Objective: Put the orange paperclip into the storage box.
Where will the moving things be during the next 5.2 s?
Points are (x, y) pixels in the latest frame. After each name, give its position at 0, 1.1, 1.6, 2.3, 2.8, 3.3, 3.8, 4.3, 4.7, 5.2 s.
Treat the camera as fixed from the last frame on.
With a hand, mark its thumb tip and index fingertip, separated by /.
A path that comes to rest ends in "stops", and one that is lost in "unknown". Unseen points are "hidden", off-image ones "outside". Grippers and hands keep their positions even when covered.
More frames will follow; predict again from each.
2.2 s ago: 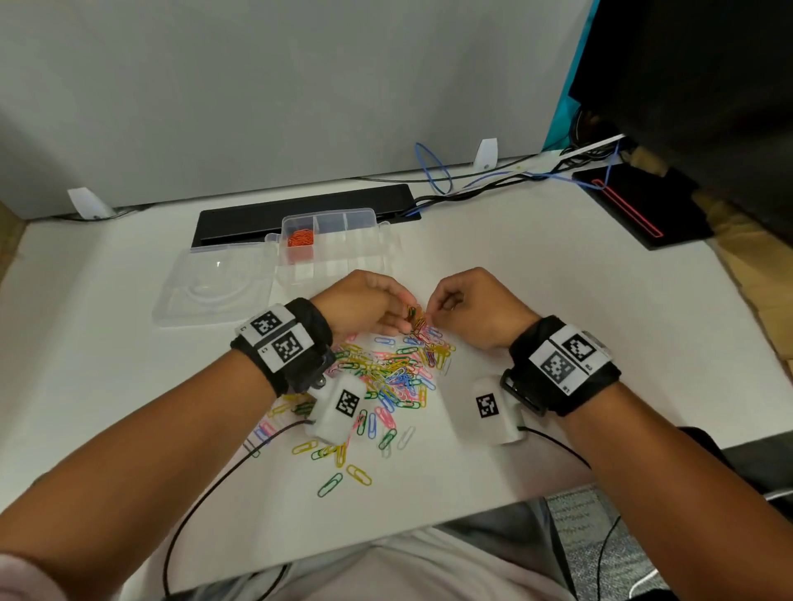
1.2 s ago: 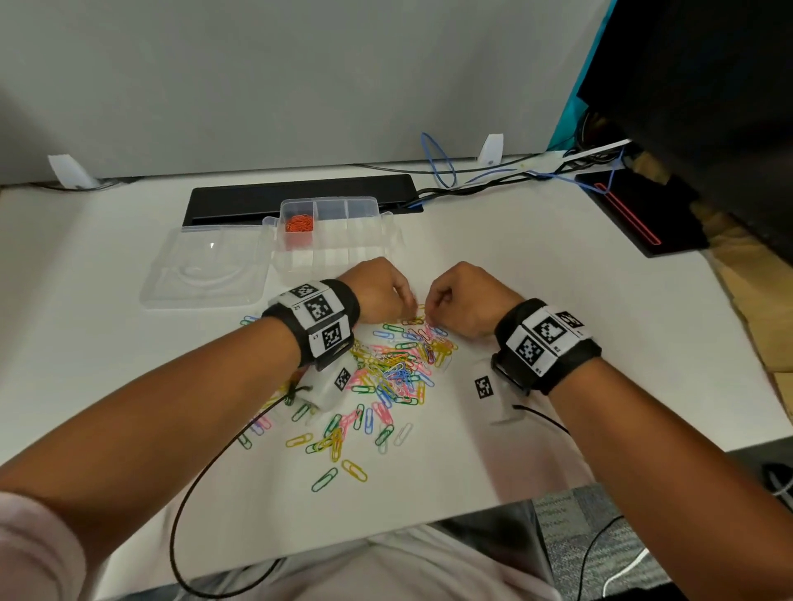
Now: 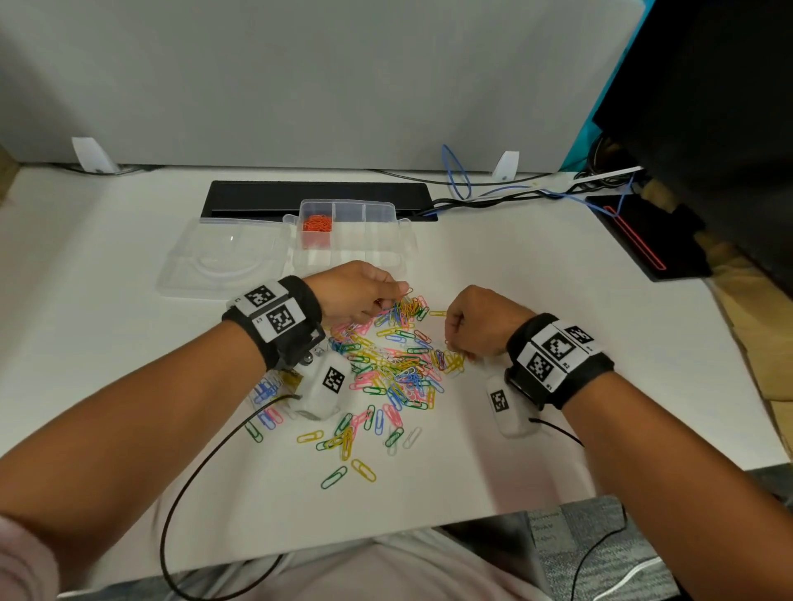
left hand: (409, 287)/(395, 301) (386, 284)/(377, 297) (380, 279)/(374, 295) (384, 300)/(377, 315) (381, 300)/(376, 313) (378, 292)/(373, 308) (388, 305)/(384, 320) (414, 289)/(421, 300) (409, 280)/(409, 300) (406, 286)/(421, 307)
right hand: (460, 337)/(456, 347) (430, 331)/(427, 332) (413, 336)/(426, 331) (439, 331)/(436, 336) (423, 327)/(425, 322) (420, 330)/(433, 327) (424, 315)/(418, 314) (430, 299)/(424, 301) (426, 293)/(423, 294) (406, 292)/(410, 298)

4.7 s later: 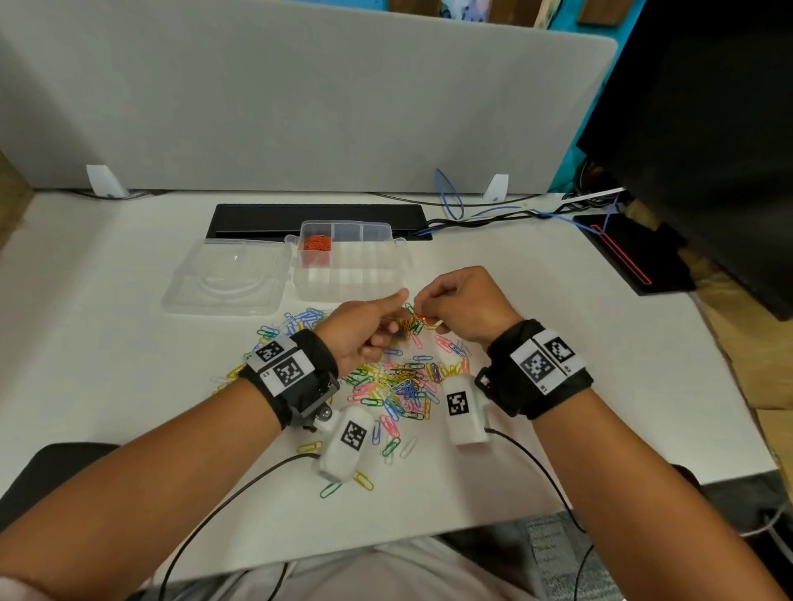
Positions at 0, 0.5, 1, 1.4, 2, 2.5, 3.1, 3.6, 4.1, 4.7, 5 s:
bunch of orange paperclips: (388, 344) (392, 339) hidden hidden hidden hidden hidden hidden hidden (376, 356) hidden
left hand: (404, 296)/(405, 314) (401, 301)/(416, 320) (423, 367)/(432, 358) (434, 364)/(441, 368) (427, 339)/(426, 352) (432, 349)/(419, 365) (388, 385)/(404, 379) (392, 392)/(401, 376) (391, 379)/(391, 383) (398, 326)/(403, 333) (384, 312)/(366, 331)
right hand: (421, 308)/(417, 309) (402, 307)/(405, 312) (445, 368)/(444, 376) (464, 344)/(456, 349) (455, 378)/(452, 385) (440, 435)/(441, 429) (439, 373)/(421, 378) (424, 371)/(417, 383) (433, 364)/(416, 371) (372, 335)/(373, 329) (403, 398)/(407, 404)

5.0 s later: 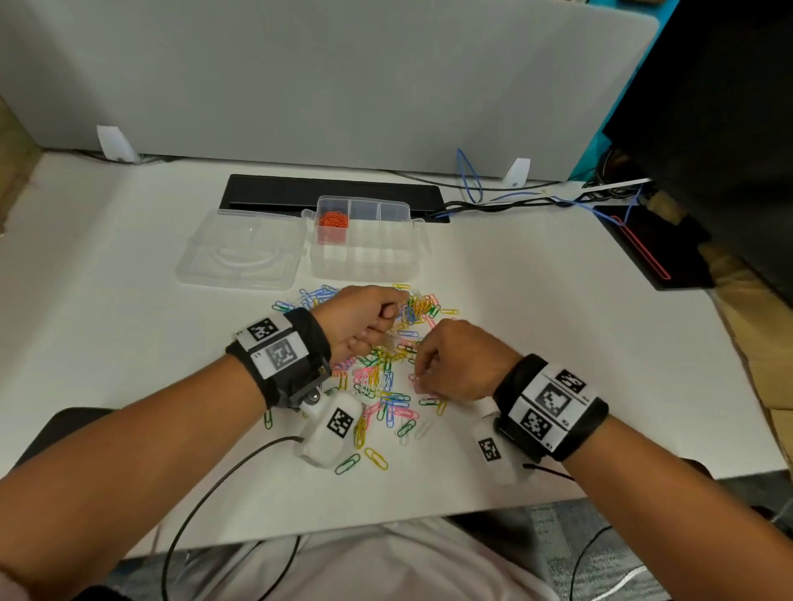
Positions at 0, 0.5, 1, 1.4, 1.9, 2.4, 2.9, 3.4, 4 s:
left hand: (404, 293)/(386, 311) (429, 318)/(421, 329) (419, 295)/(414, 302) (368, 313)/(364, 302) (424, 339)/(432, 337) (409, 340)/(412, 343) (410, 330)/(411, 341) (414, 344)/(414, 345) (410, 345)/(392, 348)
right hand: (419, 380)/(423, 386) (447, 329)/(443, 336) (437, 337)/(435, 333) (417, 342)/(417, 346) (454, 339)/(453, 342) (475, 309)/(483, 318) (468, 335)/(462, 337) (445, 323)/(446, 328) (430, 297)/(423, 296)

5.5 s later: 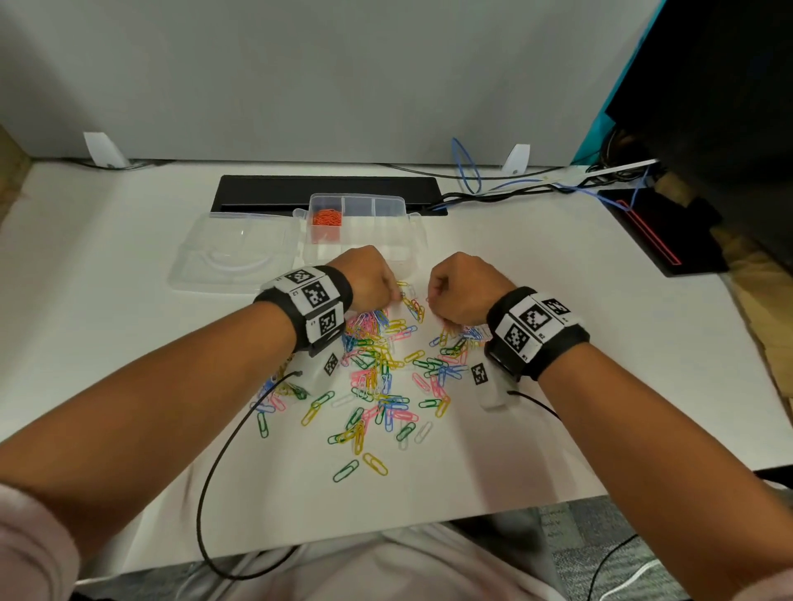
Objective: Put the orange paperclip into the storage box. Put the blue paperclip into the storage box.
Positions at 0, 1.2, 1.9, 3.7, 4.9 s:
left hand: (392, 297)/(401, 300) (367, 244)/(371, 265) (302, 243)/(284, 275) (314, 171)/(322, 175) (257, 333)/(268, 320)
right hand: (438, 299)/(434, 307) (405, 292)/(417, 294) (374, 336)/(359, 321) (424, 325)/(417, 307) (341, 419)/(324, 353)

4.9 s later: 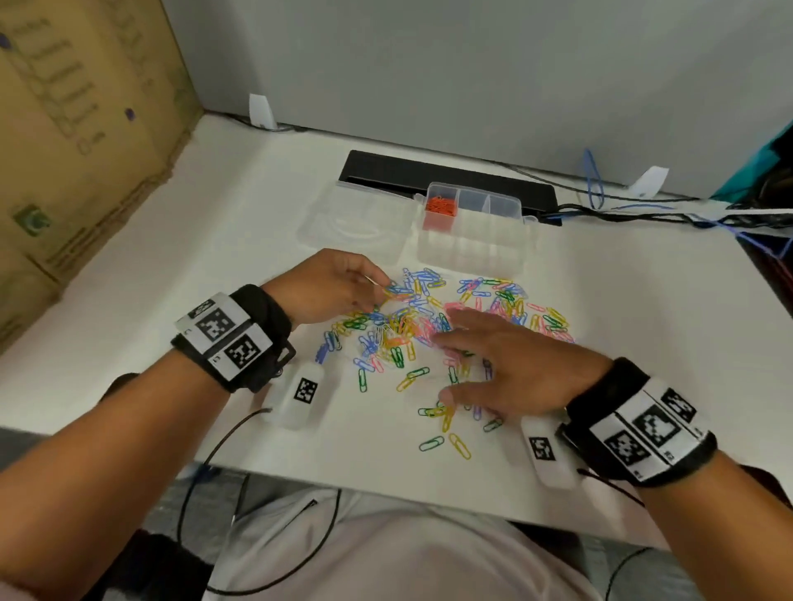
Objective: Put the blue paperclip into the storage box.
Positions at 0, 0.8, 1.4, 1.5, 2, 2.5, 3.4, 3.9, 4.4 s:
left hand: (375, 297)/(385, 288) (339, 357)/(312, 347) (324, 332)/(326, 328) (322, 331)/(337, 325) (333, 339)/(315, 328) (330, 342)/(318, 325) (369, 366)/(375, 362) (368, 357)/(358, 360) (381, 307)/(401, 307)
right hand: (441, 395)/(429, 330) (380, 324)/(374, 319) (390, 330)/(383, 345) (393, 321)/(383, 334) (396, 336)/(386, 338) (382, 344)/(392, 340) (392, 349)/(390, 351) (410, 336)/(414, 337) (383, 302)/(385, 303)

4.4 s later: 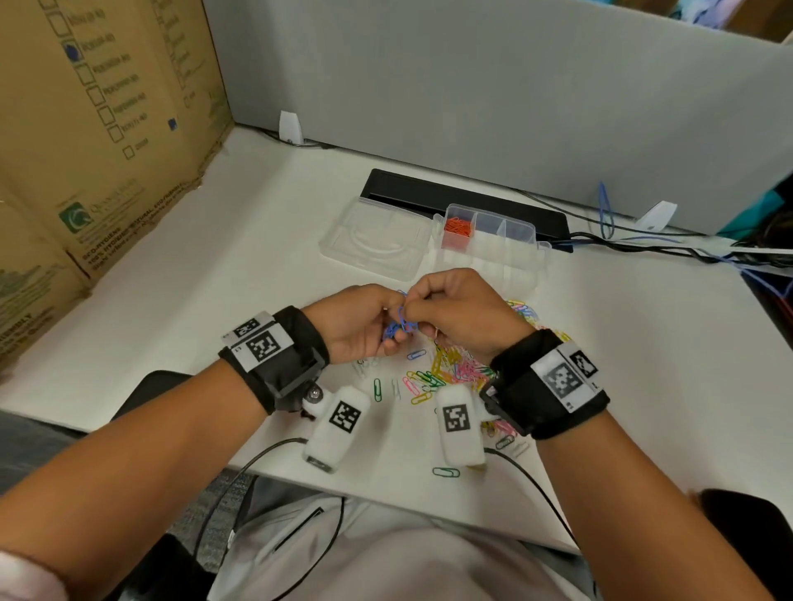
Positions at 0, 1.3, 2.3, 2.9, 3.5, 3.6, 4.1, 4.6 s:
bunch of blue paperclips: (398, 328) hidden hidden hidden (364, 296) (363, 302) hidden hidden
left hand: (403, 320)/(422, 321) (370, 257)/(355, 275) (390, 261)/(376, 279) (391, 307)/(366, 305) (381, 288)/(382, 291) (395, 292)/(390, 292) (400, 300)/(392, 300) (404, 333)/(408, 323)
right hand: (407, 315)/(409, 317) (393, 331)/(401, 328) (417, 313)/(411, 319) (421, 316)/(409, 321) (414, 345)/(415, 342) (417, 343)/(415, 340) (434, 322)/(408, 320) (438, 331)/(413, 333)

